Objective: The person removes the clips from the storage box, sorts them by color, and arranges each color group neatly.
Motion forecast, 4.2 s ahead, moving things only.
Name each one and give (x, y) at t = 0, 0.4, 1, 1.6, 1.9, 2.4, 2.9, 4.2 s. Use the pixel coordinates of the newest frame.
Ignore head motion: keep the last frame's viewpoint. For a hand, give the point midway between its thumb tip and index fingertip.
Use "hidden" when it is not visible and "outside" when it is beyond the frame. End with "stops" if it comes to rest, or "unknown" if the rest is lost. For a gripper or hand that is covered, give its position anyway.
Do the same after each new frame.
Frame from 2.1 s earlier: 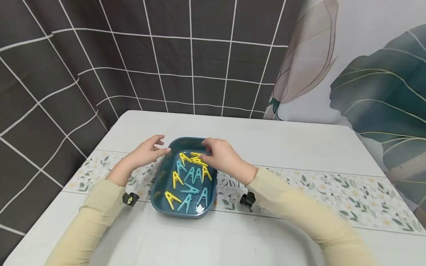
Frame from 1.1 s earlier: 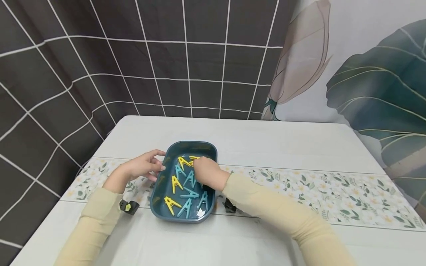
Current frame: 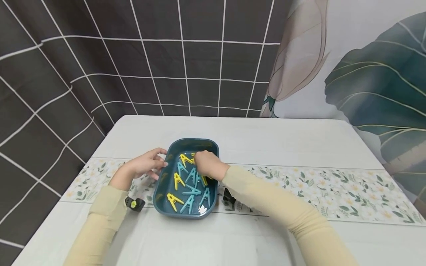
yellow clothespin: (204, 180) (204, 179) (198, 162) (214, 153) (222, 152) (231, 161) (231, 168) (230, 170)
right hand: (202, 168) (202, 171) (196, 157) (215, 147) (225, 147) (234, 155) (233, 163) (219, 155)

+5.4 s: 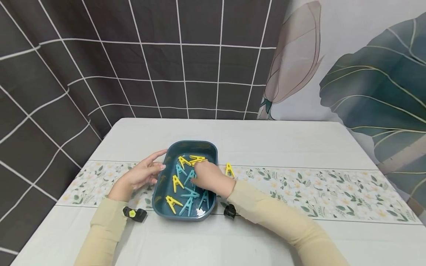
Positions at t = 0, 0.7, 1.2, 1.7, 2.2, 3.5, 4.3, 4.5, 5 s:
teal clothespin: hidden hidden (193, 176) (191, 174) (202, 166) (229, 191) (230, 198) (231, 199) (230, 204)
right hand: (196, 181) (201, 185) (195, 178) (192, 172) (204, 164) (232, 192) (234, 197) (234, 198) (232, 187)

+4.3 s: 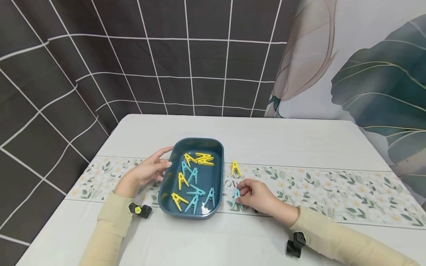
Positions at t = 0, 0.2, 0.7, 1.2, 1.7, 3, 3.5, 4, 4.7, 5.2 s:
teal clothespin: (196, 191) (196, 191) (196, 191) (196, 191) (196, 191) (193, 190) (192, 191) (192, 186) (201, 179) (215, 177)
right hand: (240, 196) (240, 197) (238, 186) (221, 179) (203, 182) (201, 187) (198, 192) (193, 188) (203, 181) (217, 175)

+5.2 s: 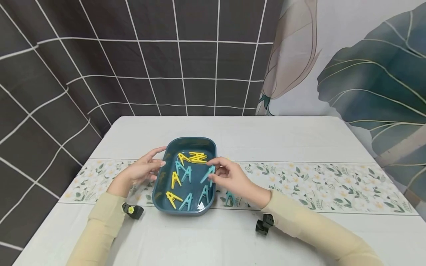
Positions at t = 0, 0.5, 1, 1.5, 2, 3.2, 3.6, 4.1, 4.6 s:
teal clothespin: (208, 174) (223, 175) (234, 184) (243, 190) (243, 195) (241, 190) stops
right hand: (210, 172) (227, 171) (239, 179) (247, 187) (246, 192) (241, 180) (226, 178) (201, 178) (181, 183)

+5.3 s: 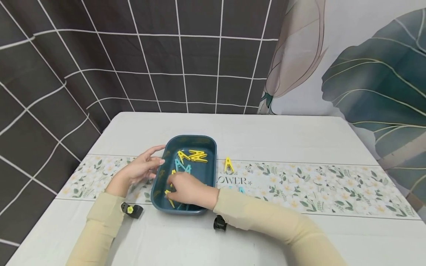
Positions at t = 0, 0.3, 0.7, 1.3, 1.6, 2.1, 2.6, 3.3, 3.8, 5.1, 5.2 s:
yellow clothespin: (169, 197) (168, 197) (169, 197) (169, 199) (168, 197) (167, 198) (170, 190) (192, 174) (207, 166) (240, 159) (241, 159)
right hand: (168, 192) (168, 200) (169, 201) (171, 204) (169, 201) (167, 200) (170, 192) (192, 174) (209, 167) (243, 156) (245, 156)

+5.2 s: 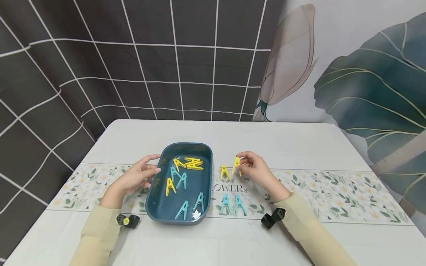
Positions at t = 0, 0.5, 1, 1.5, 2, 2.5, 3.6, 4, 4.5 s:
right hand: (241, 162) (240, 164) (240, 166) (240, 167) (240, 167) (240, 164) (213, 181) (201, 186) (194, 195)

